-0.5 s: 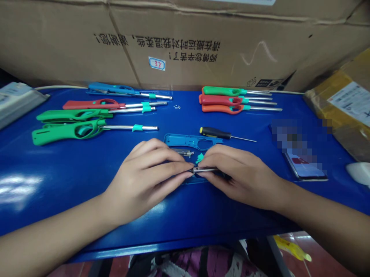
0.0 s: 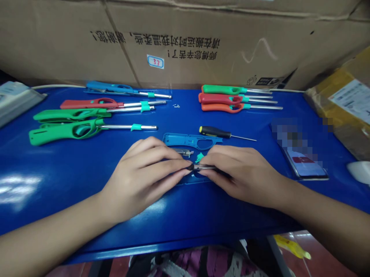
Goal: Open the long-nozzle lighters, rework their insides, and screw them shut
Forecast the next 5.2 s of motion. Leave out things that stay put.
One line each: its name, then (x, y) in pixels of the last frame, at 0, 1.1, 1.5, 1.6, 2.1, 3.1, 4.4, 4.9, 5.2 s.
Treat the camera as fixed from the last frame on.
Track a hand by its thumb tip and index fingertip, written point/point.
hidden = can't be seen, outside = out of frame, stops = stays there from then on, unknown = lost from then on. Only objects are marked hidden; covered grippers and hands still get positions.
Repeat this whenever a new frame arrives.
metal lighter nozzle with wires and igniter: (205, 167) (204, 169) (201, 168) (201, 168) (199, 166) (198, 170) (201, 169) (204, 173) (206, 173)
left hand: (184, 171)/(192, 165) (185, 174)/(192, 170) (186, 172)/(191, 170) (186, 172)/(191, 169) (187, 173)/(194, 167) (190, 177)/(194, 173) (191, 179)/(190, 172) (190, 180)/(195, 178) (192, 185)/(198, 176)
right hand: (203, 173)/(200, 168) (204, 175)/(198, 171) (203, 172)/(198, 170) (203, 172)/(198, 170) (203, 172)/(200, 171) (199, 176)/(195, 170) (202, 173)/(196, 173) (199, 180)/(204, 179) (201, 179)/(213, 184)

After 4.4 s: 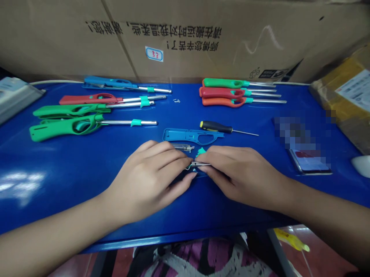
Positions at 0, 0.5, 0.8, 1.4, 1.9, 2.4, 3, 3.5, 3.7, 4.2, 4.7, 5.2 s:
blue lighter casing half: (195, 173) (192, 170) (189, 168) (185, 165) (182, 161) (183, 160) (186, 163) (186, 167) (186, 167) (190, 166) (190, 162) (187, 164)
metal lighter nozzle with wires and igniter: (202, 164) (205, 168) (207, 168) (226, 152) (218, 159) (215, 161) (219, 165) (220, 166) (220, 168) (221, 164) (221, 164) hidden
teal plastic trigger: (201, 152) (201, 152) (201, 152) (201, 152) (201, 152) (201, 152) (201, 152) (201, 152) (201, 152) (204, 152) (206, 146) (195, 162)
left hand: (191, 174)/(190, 166) (191, 175)/(196, 172) (193, 179)/(198, 170) (176, 171)/(177, 158) (173, 168)/(177, 158) (173, 169)/(177, 159) (175, 171)/(182, 160) (177, 174)/(182, 161) (178, 173)/(179, 171) (179, 170)/(184, 169) (177, 168)/(186, 161) (179, 168)/(189, 161)
right hand: (202, 168)/(197, 168) (200, 175)/(205, 174) (201, 173)/(214, 178) (216, 157)/(226, 160) (212, 161)/(221, 165) (212, 162)/(216, 167) (214, 164)/(217, 169) (213, 164)/(220, 170) (213, 164)/(223, 171) (215, 151)/(217, 152) (219, 150)/(219, 156) (209, 164)/(209, 171)

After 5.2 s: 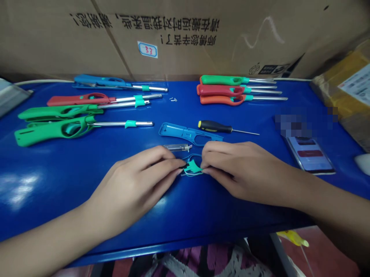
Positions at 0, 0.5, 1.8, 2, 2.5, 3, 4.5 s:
left hand: (176, 173)/(187, 165) (178, 167)/(186, 162) (175, 168)/(185, 164) (176, 167)/(185, 164) (180, 166)/(183, 162) (177, 169)/(183, 166) (176, 172)/(183, 166)

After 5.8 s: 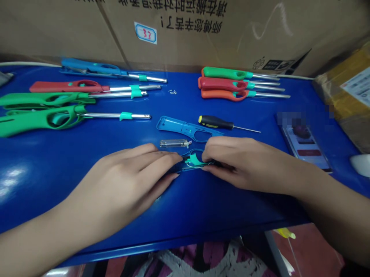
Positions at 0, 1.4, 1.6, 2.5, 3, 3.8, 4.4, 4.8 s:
left hand: (174, 176)/(181, 161) (181, 172)/(188, 175) (180, 174)/(189, 178) (192, 167)/(189, 172) (193, 174)/(191, 176) (184, 169)/(195, 169) stops
right hand: (206, 168)/(207, 170) (208, 166)/(208, 170) (210, 164)/(208, 170) (211, 164)/(210, 171) (205, 171)/(198, 171) (217, 167)/(208, 166) (216, 157)/(215, 168) (217, 158)/(217, 166)

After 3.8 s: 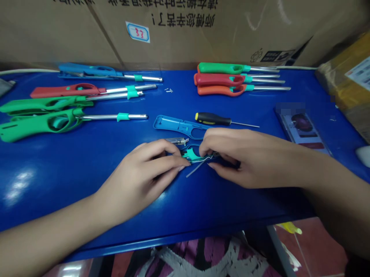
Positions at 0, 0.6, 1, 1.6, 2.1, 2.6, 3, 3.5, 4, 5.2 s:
left hand: (180, 167)/(191, 166) (179, 168)/(191, 164) (179, 168)/(189, 166) (176, 171)/(188, 169) (177, 169)/(187, 165) (178, 170)/(187, 165) (176, 169)/(185, 165) (176, 171)/(184, 169) (176, 170)/(184, 167) (174, 170)/(191, 160)
right hand: (214, 164)/(205, 163) (212, 154)/(212, 164) (214, 154)/(213, 163) (211, 157)/(213, 160) (208, 160)/(205, 164) (211, 165)/(212, 171) (215, 169)/(213, 174) (207, 155)/(211, 159) (209, 154)/(210, 159) (213, 153)/(212, 165)

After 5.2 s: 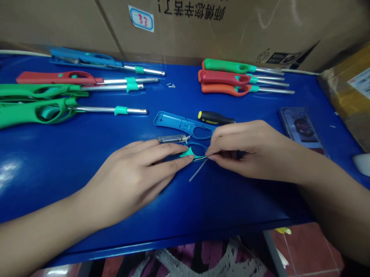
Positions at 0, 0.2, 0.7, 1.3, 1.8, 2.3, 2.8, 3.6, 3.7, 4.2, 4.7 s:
blue lighter casing half: (186, 156) (186, 156) (187, 156) (186, 156) (186, 157) (186, 157) (186, 156) (186, 157) (186, 157) (190, 162) (191, 163)
metal lighter nozzle with wires and igniter: (213, 156) (213, 156) (211, 157) (211, 157) (210, 158) (210, 158) (212, 157) (216, 154) (216, 154) (215, 164) (216, 165)
teal plastic trigger: (190, 154) (190, 154) (190, 154) (190, 154) (190, 154) (190, 154) (190, 155) (189, 155) (189, 155) (194, 162) (195, 163)
left hand: (175, 170)/(193, 161) (175, 171)/(193, 162) (174, 172)/(190, 163) (173, 172)/(190, 166) (175, 172)/(192, 165) (175, 171)/(192, 165) (175, 172)/(192, 166) (175, 172)/(192, 166) (175, 172)/(191, 165) (174, 177)/(195, 173) (174, 178)/(195, 174)
right hand: (217, 154)/(215, 167) (216, 156)/(216, 167) (217, 162)/(218, 169) (217, 161)/(215, 167) (215, 165)/(213, 168) (214, 164)/(214, 170) (218, 162)/(228, 173) (212, 154)/(213, 160) (210, 154)/(213, 160) (211, 164)/(215, 166) (214, 165)/(217, 168)

